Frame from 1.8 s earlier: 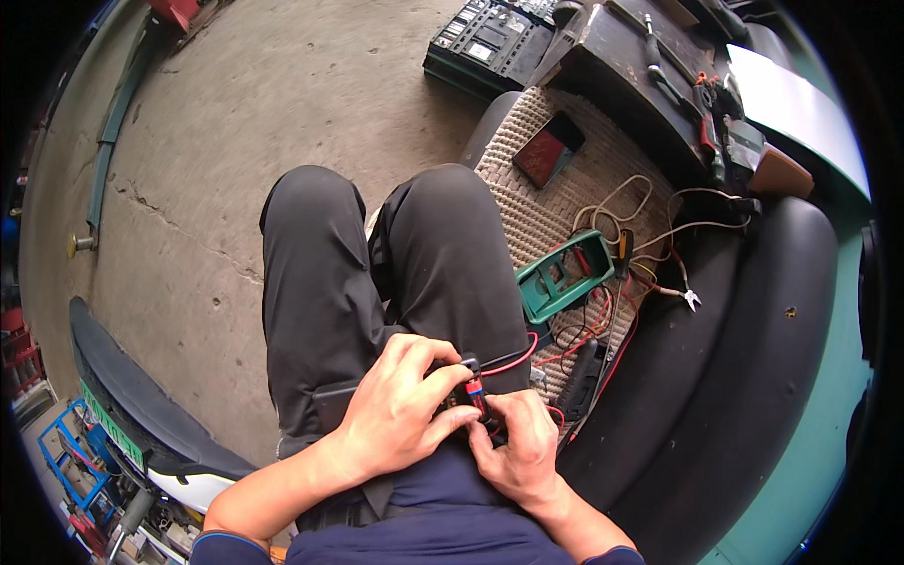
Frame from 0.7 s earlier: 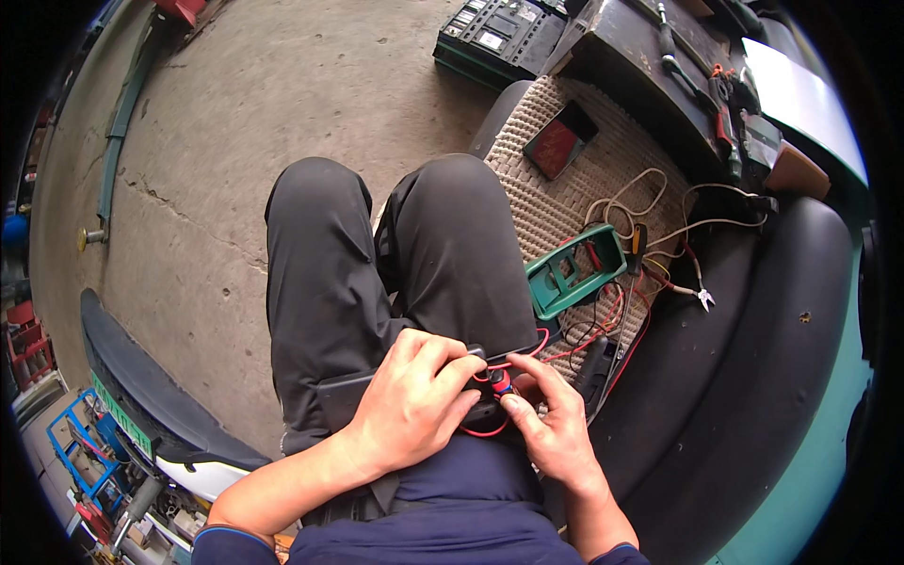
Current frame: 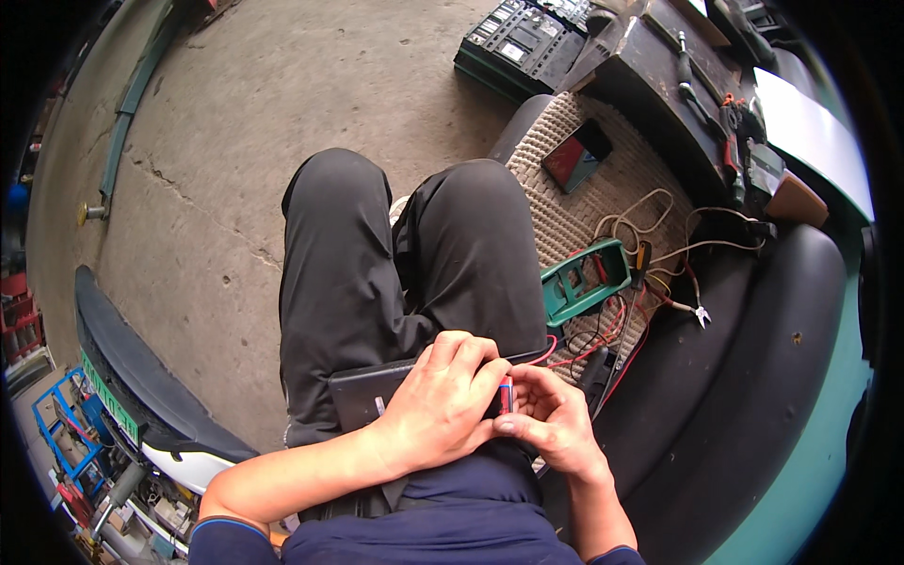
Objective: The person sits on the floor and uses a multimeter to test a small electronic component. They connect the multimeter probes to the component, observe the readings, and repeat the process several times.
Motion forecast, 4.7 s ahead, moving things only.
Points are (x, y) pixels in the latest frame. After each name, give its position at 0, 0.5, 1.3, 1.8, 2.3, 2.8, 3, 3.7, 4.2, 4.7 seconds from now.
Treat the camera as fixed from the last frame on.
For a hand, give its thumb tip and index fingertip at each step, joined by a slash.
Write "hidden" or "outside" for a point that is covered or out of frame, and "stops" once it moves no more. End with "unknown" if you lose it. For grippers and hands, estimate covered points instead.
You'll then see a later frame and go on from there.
red, blue and black 9V battery: (507, 397) (497, 396) (496, 383) (496, 390) (492, 393) (514, 393) (506, 395) (490, 385) (493, 386) (484, 394)
left hand: (497, 419)/(505, 364) (481, 410)/(496, 361) (472, 407)/(479, 341) (480, 383)/(482, 357) (474, 380)/(482, 366) (464, 371)/(481, 364) (465, 373)/(478, 367) (467, 376)/(482, 361) (480, 384)/(480, 368) (475, 390)/(481, 374)
right hand: (494, 422)/(500, 373) (479, 423)/(497, 373) (489, 407)/(505, 368) (488, 410)/(500, 376) (488, 410)/(504, 372) (509, 404)/(523, 381) (500, 406)/(518, 391) (491, 399)/(499, 373) (488, 391)/(493, 362) (480, 401)/(491, 370)

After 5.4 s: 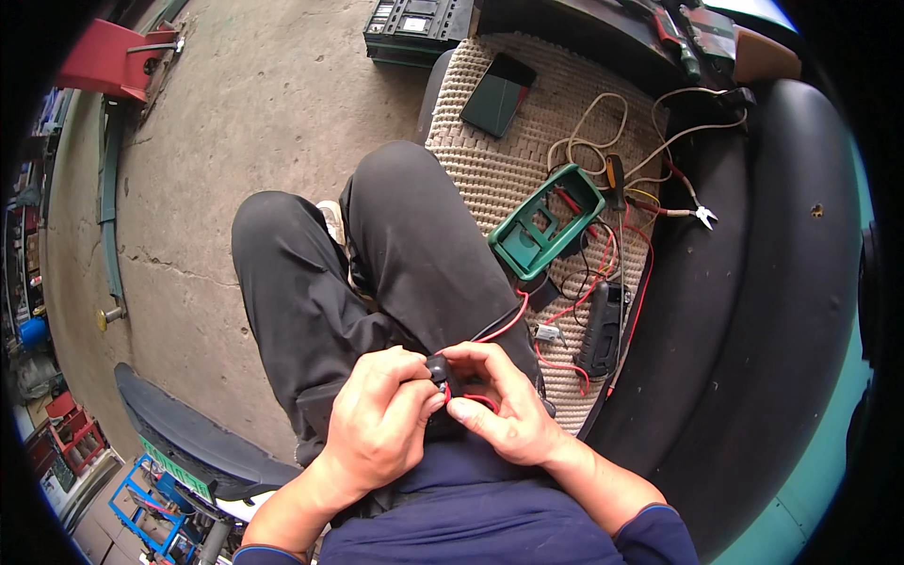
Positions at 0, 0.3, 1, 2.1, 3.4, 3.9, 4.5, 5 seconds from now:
black digital multimeter: (379, 403) (380, 403) (381, 388) (369, 385) (370, 387) (376, 385) (371, 387) (373, 392)
red, blue and black 9V battery: (451, 390) (451, 383) (453, 369) (442, 358) (451, 366) (454, 374) (449, 356) (442, 364)
left hand: (437, 394)/(431, 390) (436, 394)/(431, 389) (434, 359)/(429, 350) (421, 349)/(422, 332) (444, 380)/(429, 347) (475, 409)/(435, 346) (427, 358)/(423, 331) (424, 363)/(423, 341)
right hand: (449, 405)/(447, 350) (450, 402)/(438, 343) (445, 372)/(457, 353) (442, 364)/(446, 339) (455, 387)/(453, 352) (445, 407)/(445, 344) (452, 380)/(454, 337) (444, 382)/(441, 347)

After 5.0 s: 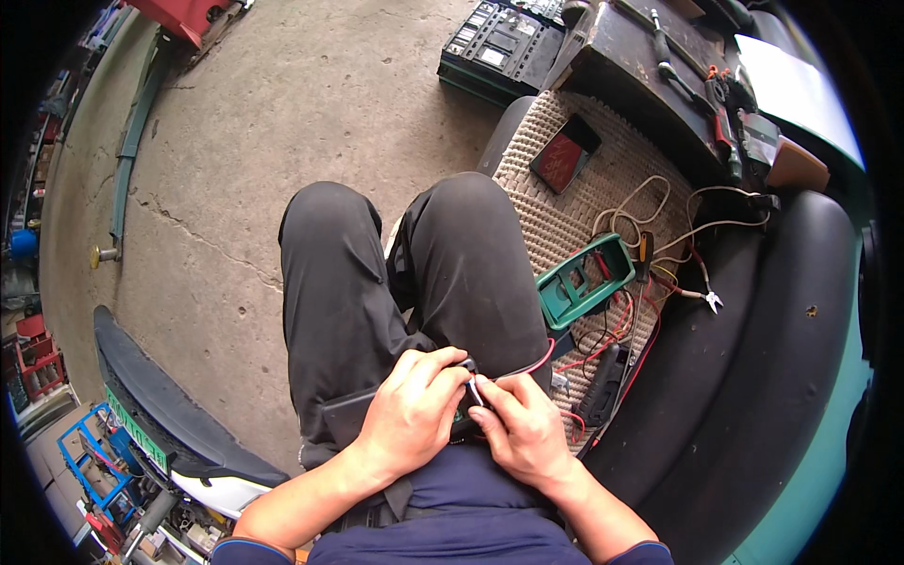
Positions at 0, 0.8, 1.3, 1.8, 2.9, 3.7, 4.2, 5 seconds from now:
black digital multimeter: (404, 410) (409, 410) (400, 403) (476, 330) (516, 325) (421, 314) (422, 313) (432, 318)
silver 9V battery: (559, 381) (559, 381) (559, 381) (559, 381) (559, 381) (559, 381) (556, 379) (523, 435)
left hand: (460, 390)/(467, 370) (370, 429)/(354, 351) (354, 418)/(345, 355) (444, 321)/(459, 285) (501, 406)/(487, 331) (416, 389)/(405, 312) (384, 379)/(379, 315) (504, 437)/(512, 412)
right hand: (473, 411)/(480, 378) (483, 412)/(497, 359) (454, 415)/(449, 361) (487, 383)/(471, 352) (520, 376)/(534, 337) (586, 357)/(587, 360) (542, 385)/(550, 366) (585, 295)/(582, 314)

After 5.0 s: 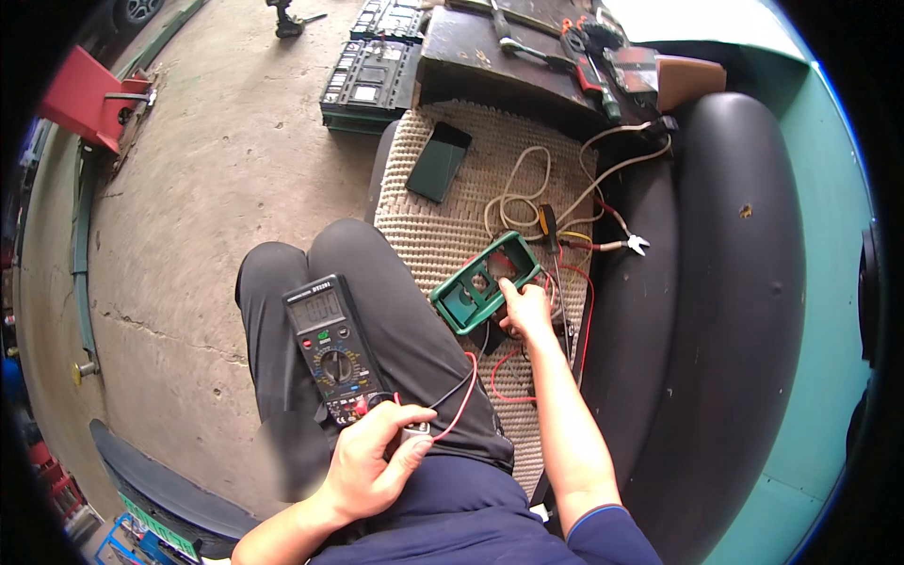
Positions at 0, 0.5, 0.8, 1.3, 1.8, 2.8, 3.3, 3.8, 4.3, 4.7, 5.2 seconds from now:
silver 9V battery: (415, 431) (405, 426) (403, 422) (398, 422) (409, 426) hidden hidden hidden (346, 425) (368, 436) (380, 444)
green multimeter holster: (486, 282) (501, 217) (492, 219) (488, 222) (497, 233) (474, 250) stops
red and black test probes with leads: (508, 263) (533, 260) (524, 248) (577, 281) (509, 272) (521, 464) (528, 399) (424, 432) (477, 382) (407, 430) (402, 432)
left hand: (425, 438)/(427, 415) (420, 436)/(420, 408) (419, 436)/(417, 406) (414, 432)/(411, 405) (422, 435)/(421, 408) (499, 432)/(521, 396) (425, 458)/(444, 447) (432, 477)/(398, 415) (366, 430)/(361, 397) (389, 448)/(386, 418) (396, 457)/(396, 420)
right hand: (502, 285)/(508, 303) (542, 252)/(540, 255) (523, 254)/(533, 237) (580, 263)/(581, 262) (499, 288)/(499, 290) (539, 500)/(517, 477) (610, 373)/(565, 351) (462, 414)/(452, 406) (475, 377)/(477, 355) (426, 433)/(423, 418) (415, 440)/(414, 420)

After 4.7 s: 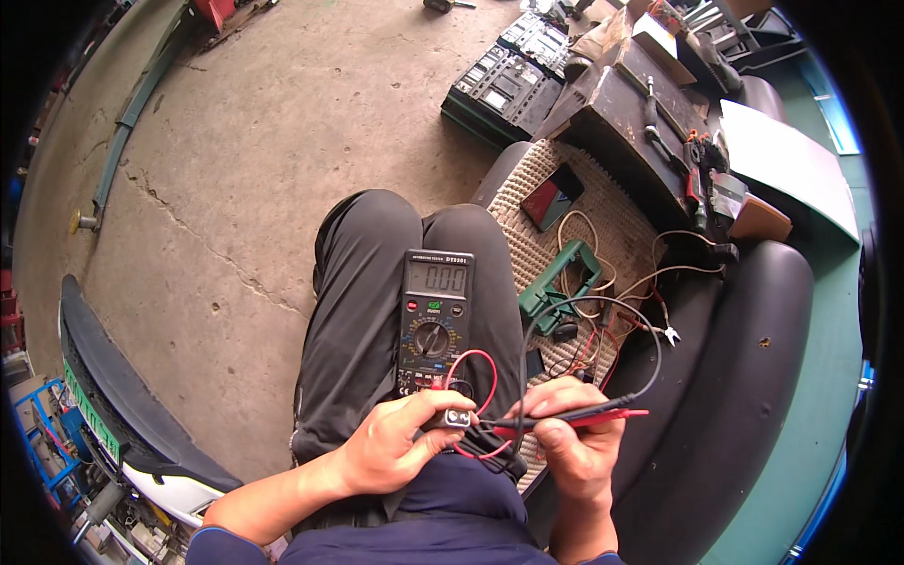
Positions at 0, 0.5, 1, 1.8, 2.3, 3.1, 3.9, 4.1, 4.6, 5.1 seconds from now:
silver 9V battery: (455, 418) (467, 430) (469, 433) (474, 435) (474, 437) (472, 437) (471, 436) (471, 437) (461, 417) (441, 420)
red and black test probes with leads: (572, 417) (565, 419) (566, 420) (556, 425) (557, 424) (556, 424) (554, 424) (554, 423) (603, 416) (557, 394)
left hand: (458, 435)/(472, 406) (462, 446)/(481, 411) (466, 449)/(484, 415) (465, 453)/(482, 422) (465, 454)/(482, 422) (466, 453)/(483, 422) (465, 452)/(483, 421) (466, 451)/(482, 419) (458, 431)/(472, 401) (448, 438)/(453, 408)
right hand: (530, 429)/(533, 414) (515, 433)/(524, 415) (503, 440)/(517, 422) (498, 443)/(509, 429) (497, 441)/(509, 428) (496, 443)/(508, 430) (495, 439)/(506, 429) (494, 439)/(505, 429) (589, 415)/(591, 412) (574, 400)/(589, 384)

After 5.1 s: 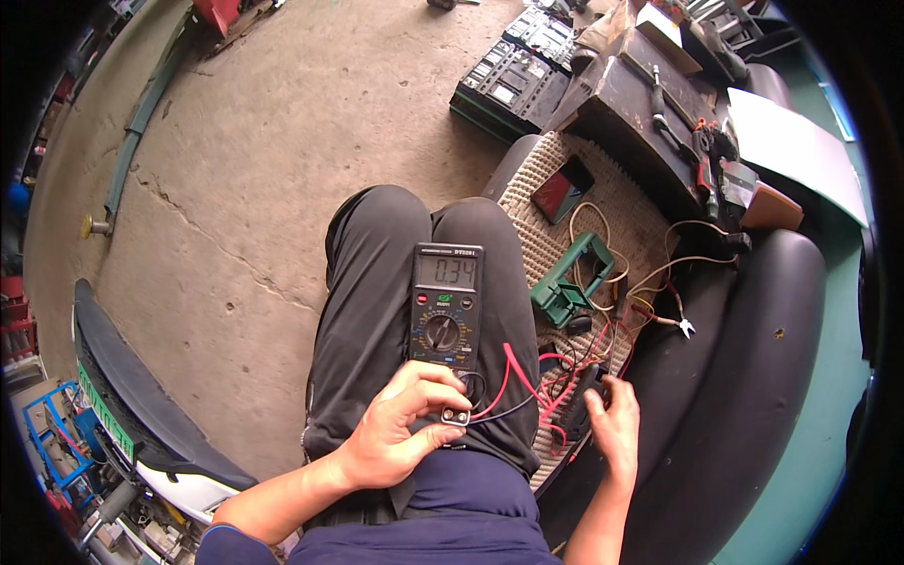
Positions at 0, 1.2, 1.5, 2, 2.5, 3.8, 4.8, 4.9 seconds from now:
black digital multimeter: (444, 321) (446, 335) (447, 334) (427, 367) (428, 350) (426, 354) (434, 381) (434, 381)
red, blue and black 9V battery: hidden (472, 410) (477, 404) (487, 406) (491, 382) stops
silver 9V battery: (455, 415) (573, 338) stops
left hand: (459, 432)/(464, 402) (435, 372)/(423, 268) (426, 379)/(424, 301) (446, 430)/(453, 403) (476, 403)/(489, 373) (433, 405)/(492, 350) (468, 399)/(484, 360) (471, 401)/(484, 360)
right hand: (589, 395)/(605, 378) (466, 422)/(485, 348) (462, 423)/(491, 331) (497, 417)/(481, 348) (497, 404)/(510, 369) (493, 407)/(501, 387) (492, 416)/(505, 405) (495, 413)/(507, 401)

